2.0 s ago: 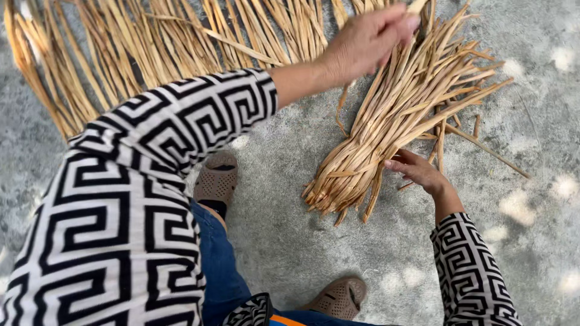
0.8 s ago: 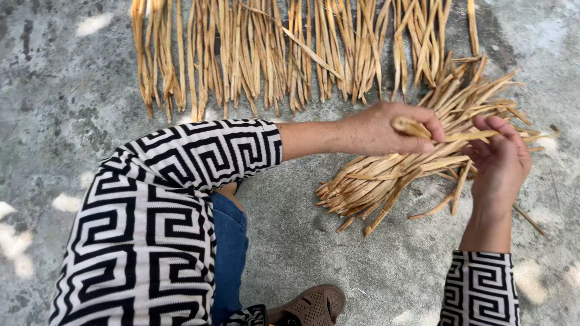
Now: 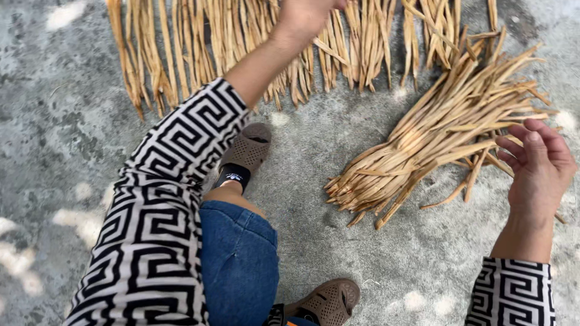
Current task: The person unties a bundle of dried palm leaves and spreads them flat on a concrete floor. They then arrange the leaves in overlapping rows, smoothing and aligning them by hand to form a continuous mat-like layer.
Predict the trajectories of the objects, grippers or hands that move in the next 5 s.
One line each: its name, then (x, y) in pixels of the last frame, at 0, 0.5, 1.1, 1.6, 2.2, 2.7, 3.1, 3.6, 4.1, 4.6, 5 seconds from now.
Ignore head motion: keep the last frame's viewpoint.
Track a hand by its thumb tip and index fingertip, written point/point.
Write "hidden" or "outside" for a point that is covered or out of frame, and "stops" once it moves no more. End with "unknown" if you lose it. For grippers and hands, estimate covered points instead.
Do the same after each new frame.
large bundle of dried leaves: (426, 131) (426, 131) (426, 131) (426, 131) (435, 136) (436, 144) (454, 145) (390, 75) (269, 54) outside (109, 111)
right hand: (533, 136)/(528, 130) (510, 152)/(508, 144) (460, 188)/(456, 198) (414, 165)/(417, 163) (397, 164)/(399, 162) (424, 158)/(406, 156) (464, 146)/(443, 139) (416, 99)/(395, 71) (327, 61)/(316, 46) (37, 40)/outside (234, 167)/(237, 164)

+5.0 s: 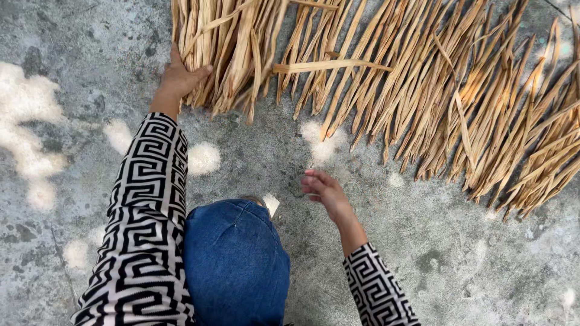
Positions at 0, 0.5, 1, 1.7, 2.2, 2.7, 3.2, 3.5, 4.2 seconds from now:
large bundle of dried leaves: (227, 50) (218, 50) (221, 54) (220, 66) stops
small handful of dried leaves: hidden hidden hidden (283, 62) (311, 75) (314, 71) (344, 115) (317, 111) (345, 61)
left hand: (214, 67)/(169, 40) (261, 63)/(235, 34) (237, 45)/(225, 22) (278, 98)/(264, 80) (277, 107)/(276, 83) (303, 107)/(305, 93) (333, 154)/(335, 147) (325, 133)/(328, 130) (353, 75)/(363, 69)
right hand: (308, 176)/(305, 171) (304, 205)/(301, 199) (301, 206)/(299, 200) (303, 208)/(300, 204) (304, 206)/(300, 203) (302, 200)/(299, 196) (331, 170)/(328, 160) (318, 182)/(316, 172) (359, 136)/(374, 125)

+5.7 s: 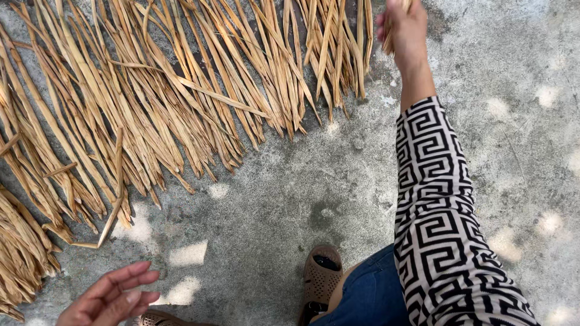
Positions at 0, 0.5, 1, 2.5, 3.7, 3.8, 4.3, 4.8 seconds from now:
large bundle of dried leaves: (20, 249) (20, 249) (20, 249) (20, 249) (20, 249) (20, 249) outside outside
small handful of dried leaves: (394, 18) (398, 14) hidden (357, 36) (133, 179) stops
left hand: (136, 287)/(145, 268) (122, 313)/(127, 293) (122, 321)/(126, 304) outside/(102, 292) (41, 211)/(23, 199) (63, 202)/(28, 188) (75, 215)/(28, 195) (38, 229)/(31, 217)
right hand: (394, 1)/(386, 10) (408, 23)/(406, 26) outside (367, 56)/(376, 47) (282, 117)/(274, 96) (271, 140)/(264, 119) (210, 244)/(208, 230) (192, 259)/(188, 246)

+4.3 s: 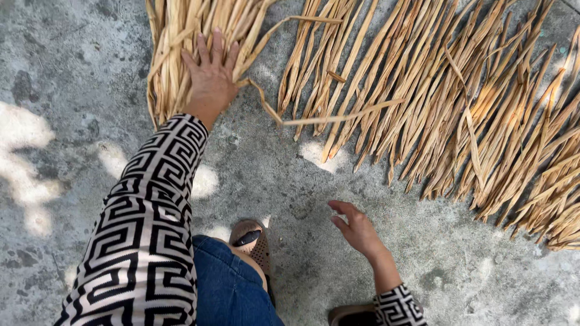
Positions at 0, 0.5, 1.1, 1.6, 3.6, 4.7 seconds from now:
large bundle of dried leaves: (195, 50) (171, 66) stops
small handful of dried leaves: hidden hidden (232, 49) (252, 55) (289, 35) (249, 33)
left hand: (242, 87)/(235, 37) (208, 68)/(215, 53) (217, 73)/(207, 49) (239, 94)/(222, 66) (310, 26)/(304, 8) (272, 12)/outside
right hand: (331, 219)/(330, 204) (307, 216)/(305, 201) (294, 218)/(292, 203) (292, 217)/(290, 203) (291, 180)/(286, 168) (282, 200)/(278, 191)

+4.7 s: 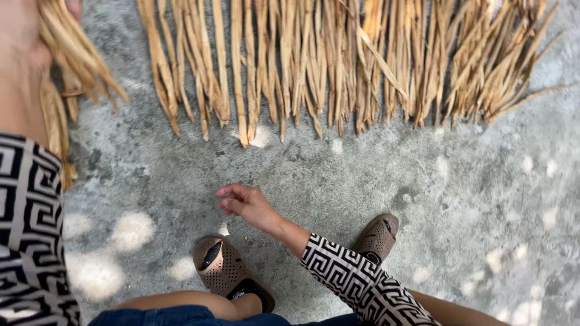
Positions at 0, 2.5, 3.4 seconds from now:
small handful of dried leaves: (77, 50) (129, 67) hidden
left hand: (88, 14)/(58, 4) outside unknown
right hand: (224, 201)/(218, 194) (207, 190)/(201, 186) (286, 67)/(264, 40)

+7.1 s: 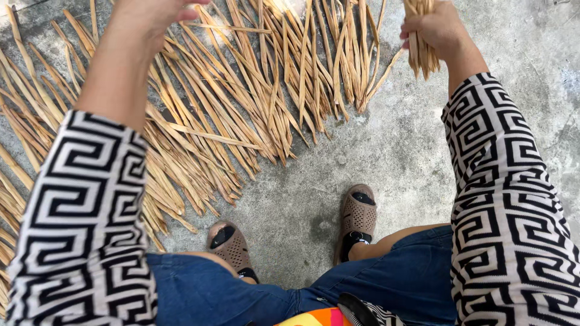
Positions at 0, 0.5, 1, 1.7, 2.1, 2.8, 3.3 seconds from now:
small handful of dried leaves: (421, 27) (393, 22) (322, 20) (378, 31) (394, 32) (399, 41) (399, 41)
right hand: (404, 24)/(405, 25) (387, 60)/(389, 62) (330, 54)/(333, 41) (383, 57)/(385, 55) (399, 48)/(395, 55) (424, 40)/(431, 37) (363, 60)/(368, 55)

